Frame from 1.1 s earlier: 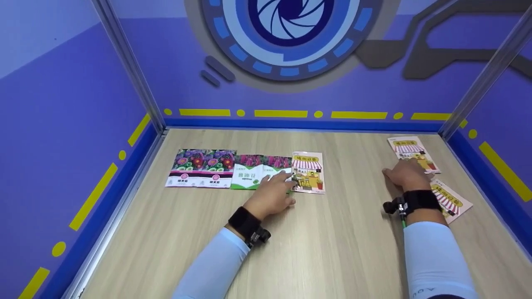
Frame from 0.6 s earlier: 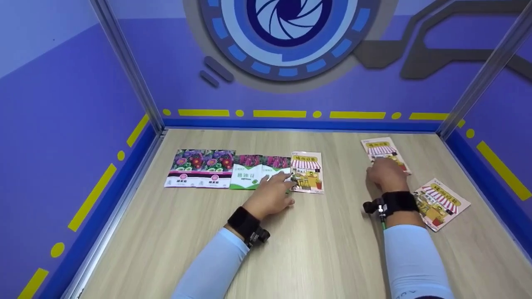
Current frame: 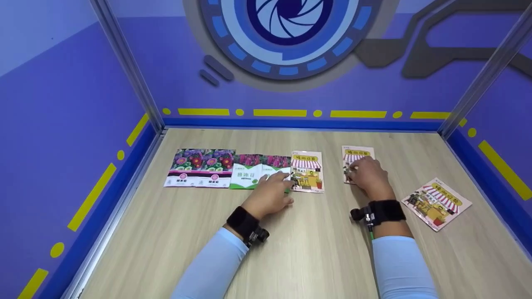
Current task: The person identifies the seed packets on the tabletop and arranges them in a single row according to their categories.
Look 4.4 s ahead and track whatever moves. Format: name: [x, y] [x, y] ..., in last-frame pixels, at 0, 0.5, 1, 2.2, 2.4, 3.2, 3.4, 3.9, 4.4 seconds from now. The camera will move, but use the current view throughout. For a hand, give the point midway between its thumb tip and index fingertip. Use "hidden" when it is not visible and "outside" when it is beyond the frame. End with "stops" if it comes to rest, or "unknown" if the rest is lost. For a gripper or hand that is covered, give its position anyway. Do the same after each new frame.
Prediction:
pink seed packet with striped market stall picture: [359, 164] [346, 171] [340, 172] stops
pink seed packet with striped market stall picture: [436, 203] [436, 203] [436, 203] [436, 203] [436, 203] [417, 186] [407, 180] [388, 175] [373, 174]
left hand: [297, 194] [298, 196] [298, 198] [300, 198] [305, 199] [313, 207] [312, 206] [310, 203] [306, 206]
right hand: [352, 174] [339, 180] [334, 179] [393, 176] [405, 180] [399, 182] [391, 178] [381, 179] [367, 178]

